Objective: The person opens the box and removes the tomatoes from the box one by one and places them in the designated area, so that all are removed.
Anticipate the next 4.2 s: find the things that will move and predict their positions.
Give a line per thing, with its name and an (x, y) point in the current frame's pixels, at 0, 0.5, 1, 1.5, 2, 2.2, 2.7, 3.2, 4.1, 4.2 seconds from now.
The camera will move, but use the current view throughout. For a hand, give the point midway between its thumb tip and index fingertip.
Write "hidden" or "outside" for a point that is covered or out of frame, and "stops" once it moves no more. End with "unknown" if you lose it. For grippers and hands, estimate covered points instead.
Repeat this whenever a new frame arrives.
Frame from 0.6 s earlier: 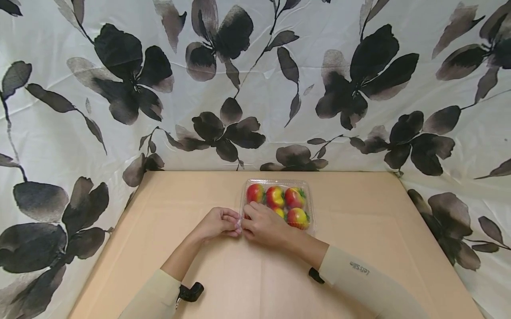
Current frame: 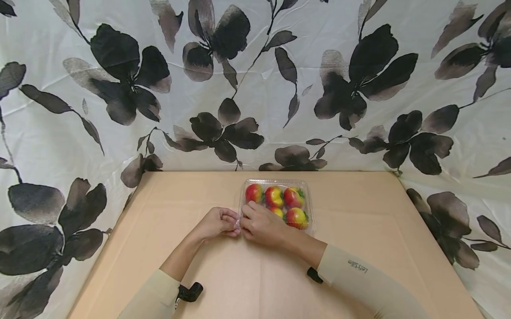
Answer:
left hand: (237, 224) (236, 224) (235, 225) (235, 225) (235, 225) (235, 224) (235, 222) (230, 210) (246, 203) (252, 205)
right hand: (239, 227) (239, 227) (239, 227) (238, 230) (240, 231) (242, 231) (245, 230) (261, 228) (300, 213) (307, 210)

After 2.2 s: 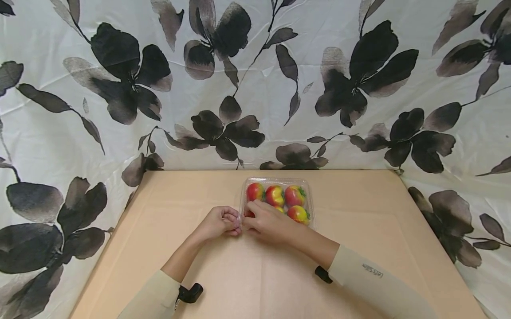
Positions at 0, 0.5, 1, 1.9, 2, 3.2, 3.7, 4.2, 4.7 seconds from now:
left hand: (237, 223) (236, 220) (231, 209) (247, 202) (253, 204) (301, 220) (310, 227) stops
right hand: (244, 229) (246, 228) (262, 227) (302, 211) (309, 209) (317, 227) stops

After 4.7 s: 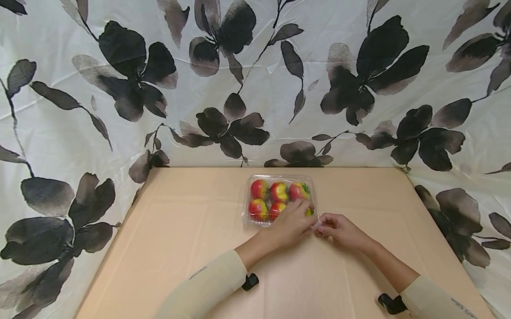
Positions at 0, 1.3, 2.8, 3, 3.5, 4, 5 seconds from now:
clear plastic clamshell box: (279, 201) (282, 198) (280, 200) (281, 201) (281, 199) (280, 196) (282, 191)
left hand: (314, 227) (315, 220) (316, 221) (317, 220) (318, 216) (316, 204) (282, 168)

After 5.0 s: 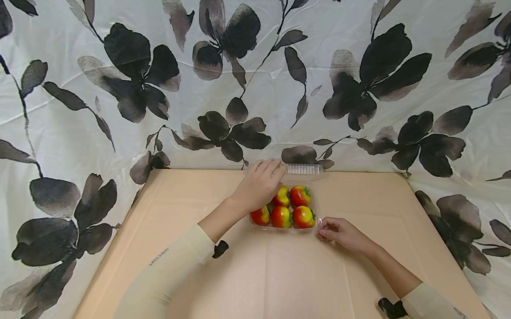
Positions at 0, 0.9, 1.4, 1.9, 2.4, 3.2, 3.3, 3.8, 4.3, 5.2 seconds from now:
left hand: (283, 174) (262, 158) (258, 164) (253, 170) (247, 177) (245, 196) (245, 197) (244, 207) (247, 212) (246, 213)
right hand: (319, 235) (320, 234) (319, 235) (324, 229) (321, 216) (307, 213) (305, 213) (298, 220) stops

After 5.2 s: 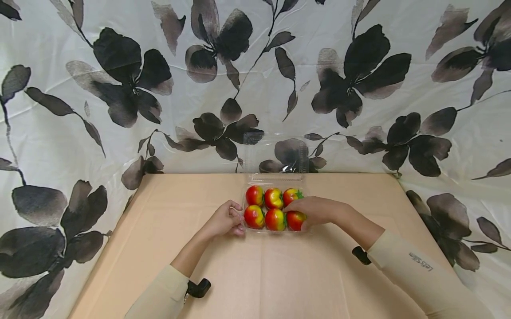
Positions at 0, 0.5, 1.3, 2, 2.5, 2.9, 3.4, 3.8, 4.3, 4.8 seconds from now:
red and yellow tomato: (295, 220) (295, 220) (298, 218) (303, 212) (309, 206) (315, 205) (324, 200) (328, 192) (325, 183) (322, 181)
right hand: (293, 224) (293, 225) (294, 222) (295, 218) (304, 208) (309, 207) (318, 201) (323, 193) (322, 183) (319, 181)

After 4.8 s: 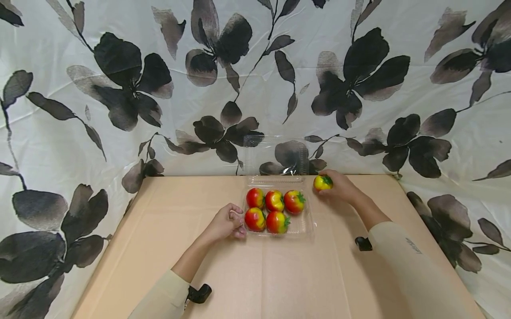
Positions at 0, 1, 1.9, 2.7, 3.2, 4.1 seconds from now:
right hand: (320, 183) (319, 177) (319, 175) (320, 176) (321, 175) (327, 175)

